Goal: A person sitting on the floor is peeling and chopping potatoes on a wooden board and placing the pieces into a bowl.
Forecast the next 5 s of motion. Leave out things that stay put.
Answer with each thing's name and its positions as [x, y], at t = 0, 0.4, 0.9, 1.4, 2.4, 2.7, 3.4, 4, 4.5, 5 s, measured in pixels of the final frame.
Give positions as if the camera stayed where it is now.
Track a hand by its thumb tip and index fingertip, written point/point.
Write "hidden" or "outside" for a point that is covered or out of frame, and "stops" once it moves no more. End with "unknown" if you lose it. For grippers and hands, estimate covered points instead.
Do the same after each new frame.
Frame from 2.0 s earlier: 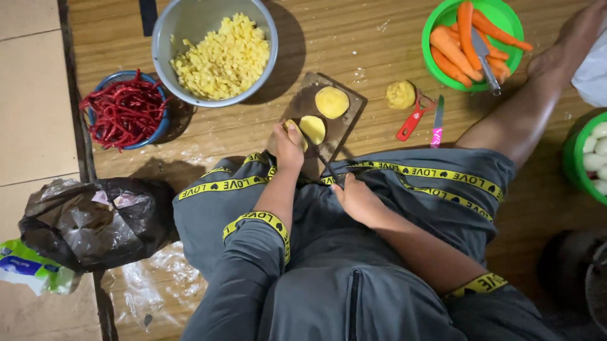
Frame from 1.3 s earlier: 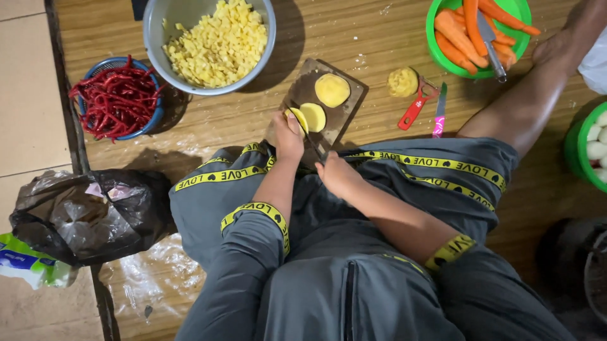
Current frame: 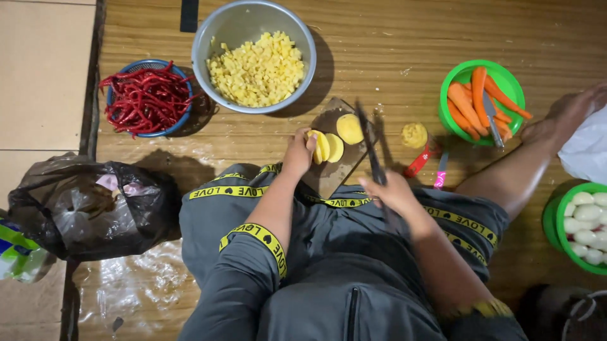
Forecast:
black kitchen knife: [371, 152] [348, 118] [325, 148] [330, 124] [342, 164] [339, 164] [332, 164] [333, 167] [331, 172] [329, 171]
left hand: [314, 135]/[309, 130] [311, 142]/[310, 134] [313, 147]/[309, 135] [318, 169]/[315, 138] [326, 164]/[316, 140] [326, 165]/[316, 139] [321, 166]/[313, 148] [319, 164]/[313, 149] [317, 166]/[311, 153] [312, 166]/[305, 155]
right hand: [362, 183]/[372, 198] [324, 154]/[338, 155] [319, 168]/[332, 155] [326, 163]/[337, 153] [352, 191]/[369, 185] [349, 190]/[365, 186] [344, 187]/[357, 184] [341, 192]/[358, 187] [341, 193]/[356, 187] [341, 196]/[356, 192]

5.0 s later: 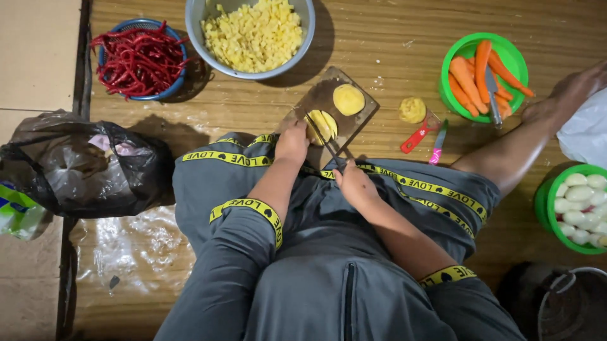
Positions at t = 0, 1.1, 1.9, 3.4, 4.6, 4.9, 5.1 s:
black kitchen knife: [326, 144] [321, 151] [359, 137] [354, 144] [341, 135] stops
left hand: [309, 138]/[302, 126] [308, 139]/[300, 133] [326, 116]/[335, 117] [335, 144]/[319, 113] [326, 141]/[317, 113] [324, 142]/[316, 115] [325, 146]/[314, 116]
right hand: [337, 170]/[352, 166] [331, 173]/[345, 170] [364, 172]/[378, 171] [362, 170]/[376, 166] [350, 159]/[364, 158] stops

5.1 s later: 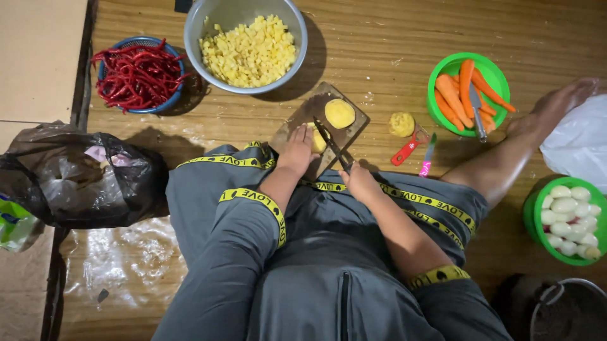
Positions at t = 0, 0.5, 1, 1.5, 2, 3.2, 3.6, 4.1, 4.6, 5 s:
black kitchen knife: [333, 148] [332, 147] [329, 149] [340, 140] [325, 142] [323, 147] [324, 153] [323, 154] [323, 144] [319, 147]
peeled potato pieces: [317, 137] [319, 133] [319, 132] [321, 132] [320, 128] [322, 124] [322, 132] [321, 135] [319, 134] [323, 125]
left hand: [319, 157]/[308, 128] [321, 150]/[312, 126] [314, 147]/[307, 126] [316, 146]/[306, 125] [315, 145]/[306, 128] [311, 138]/[302, 126] [306, 141]/[301, 134] [302, 140]/[298, 134] [299, 139]/[296, 134] [304, 133]/[301, 131]

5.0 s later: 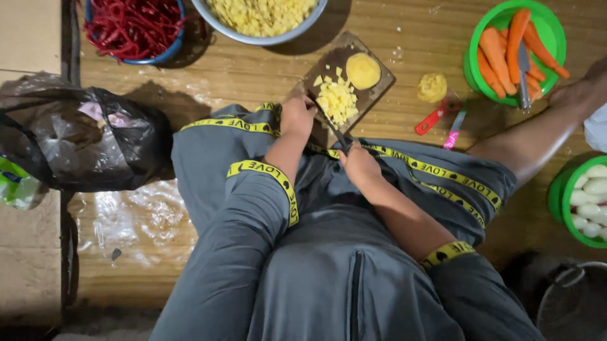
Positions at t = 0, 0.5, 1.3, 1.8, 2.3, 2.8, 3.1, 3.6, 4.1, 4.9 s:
black kitchen knife: [331, 125] [328, 128] [339, 128] [344, 62] [290, 1] [311, 18] outside [348, 46] [364, 39] [395, 54]
peeled potato pieces: [335, 99] [332, 101] [330, 112] stops
round peeled potato half: [363, 70] [363, 70] [363, 70] [363, 70] [363, 70] [363, 70] [363, 70] [351, 80] [350, 84] [364, 70]
left hand: [315, 109]/[312, 106] [315, 109]/[310, 107] [307, 115]/[303, 98] [300, 53]/[281, 21] [270, 1]/outside [300, 35]/outside outside [261, 25]/[255, 12] [318, 80]/[308, 69] [360, 85]/[348, 64]
right hand: [342, 151]/[357, 148] [340, 151]/[356, 148] [354, 152]/[372, 146] [363, 83]/[376, 72] [313, 28]/[325, 6] [318, 18]/[318, 37] [351, 40]/[369, 43] [351, 84]/[369, 67] [362, 72]/[369, 71] [360, 81]/[381, 78]

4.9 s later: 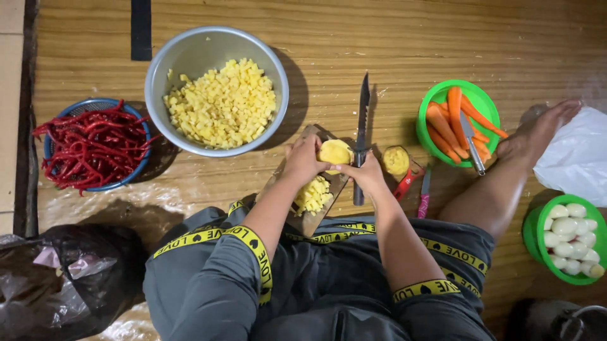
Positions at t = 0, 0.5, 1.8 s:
black kitchen knife: [361, 138] [449, 149] [223, 84]
wooden cutting board: [308, 182] [317, 178] [160, 91]
peeled potato pieces: [312, 194] [310, 187] [169, 91]
round peeled potato half: [335, 154] [407, 150] [189, 116]
left hand: [333, 169]/[318, 150] [292, 171]/[281, 173] [127, 112]/[137, 117]
right hand: [333, 167]/[352, 159] [411, 153]/[426, 159] [196, 122]/[217, 113]

